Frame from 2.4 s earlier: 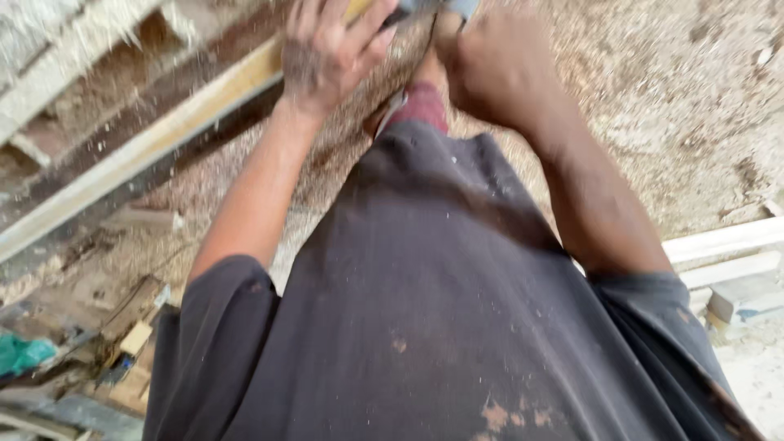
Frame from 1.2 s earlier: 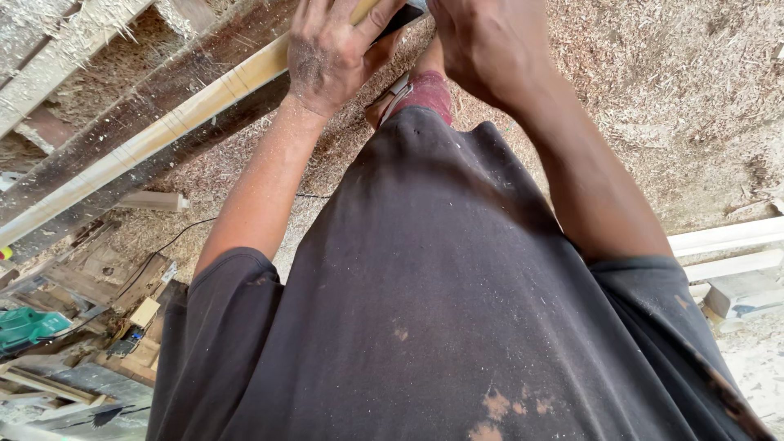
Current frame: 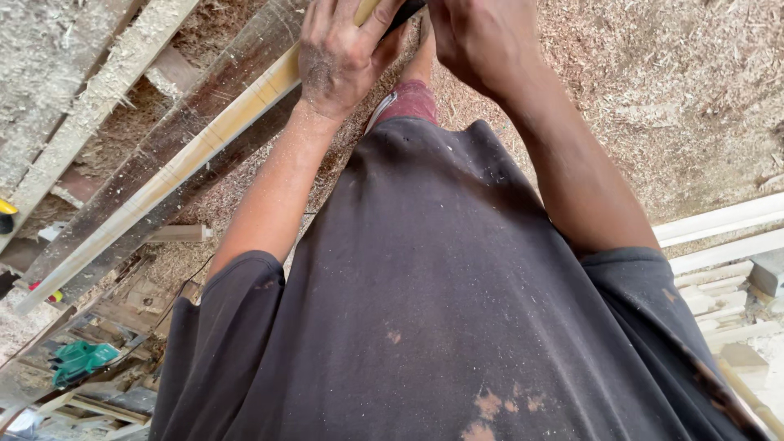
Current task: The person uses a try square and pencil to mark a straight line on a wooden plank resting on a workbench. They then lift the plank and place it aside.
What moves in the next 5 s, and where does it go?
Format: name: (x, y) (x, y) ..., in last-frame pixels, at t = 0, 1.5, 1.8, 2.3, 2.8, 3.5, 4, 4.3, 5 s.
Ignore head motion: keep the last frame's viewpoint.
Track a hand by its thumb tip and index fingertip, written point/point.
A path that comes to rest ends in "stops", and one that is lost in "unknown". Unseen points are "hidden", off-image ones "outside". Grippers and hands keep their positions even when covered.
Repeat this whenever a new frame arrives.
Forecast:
metal try square with black handle: (408, 11) outside outside outside outside outside outside outside outside
left hand: (398, 23)/outside (425, 6)/outside outside outside outside outside outside outside outside
right hand: (434, 3)/(442, 14) outside outside outside outside outside outside outside outside

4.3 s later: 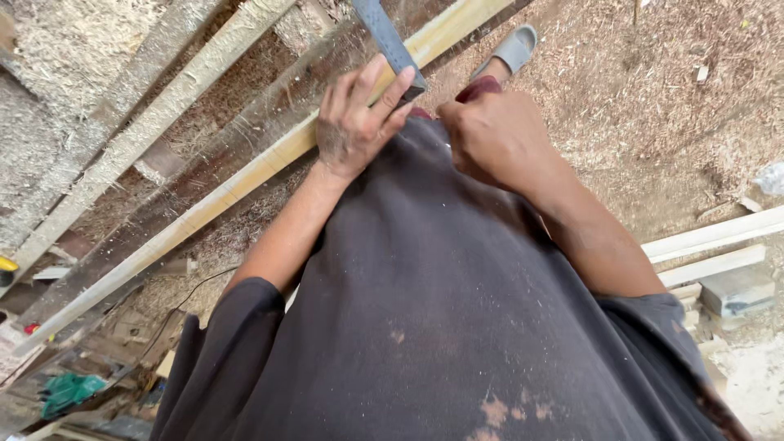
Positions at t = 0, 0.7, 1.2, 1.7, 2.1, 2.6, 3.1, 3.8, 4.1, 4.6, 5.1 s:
metal try square with black handle: (388, 43) outside outside outside outside outside outside outside outside outside outside
yellow pencil: (443, 37) (524, 31) outside (531, 17) outside outside outside outside outside outside outside
left hand: (411, 101)/(412, 63) (480, 53)/(486, 6) (478, 51)/(489, 4) (476, 48)/outside (497, 35)/outside (501, 33)/outside (501, 39)/outside outside outside outside outside
right hand: (450, 111)/(450, 106) (537, 46)/(529, 36) outside (541, 26)/(530, 17) outside outside (542, 5)/(537, 7) outside outside outside outside

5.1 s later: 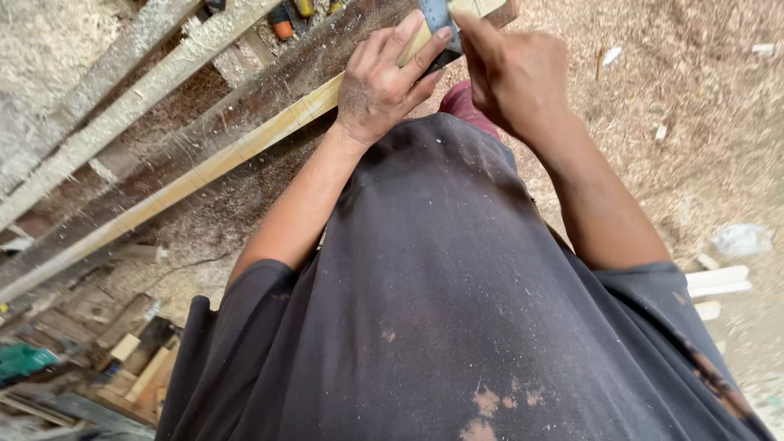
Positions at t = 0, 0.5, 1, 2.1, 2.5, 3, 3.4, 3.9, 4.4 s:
metal try square with black handle: (437, 17) (337, 98) (167, 321) (147, 369) (152, 363) (279, 329) (389, 332) (284, 337) (139, 222)
yellow pencil: (442, 45) (426, 63) (410, 81) (274, 234) (250, 262) (214, 352) outside (247, 201) hidden
long pale wooden plank: (251, 145) (251, 145) (251, 145) (251, 145) (251, 145) (251, 145) (251, 145) (251, 145) (157, 264)
left hand: (442, 72)/(453, 26) (346, 108)/(328, 95) (147, 313)/(163, 302) (136, 364)/(148, 352) (130, 372)/(141, 360) (262, 339)/(275, 325) (378, 317)/(383, 308) (284, 319)/(308, 315) (139, 189)/(171, 208)
right hand: (469, 40)/(464, 35) (534, 80)/(505, 61) (421, 121)/(404, 104) (198, 287)/(190, 279) (251, 266)/(252, 254) outside outside (243, 204)/(258, 210) (449, 13)/(460, 14)

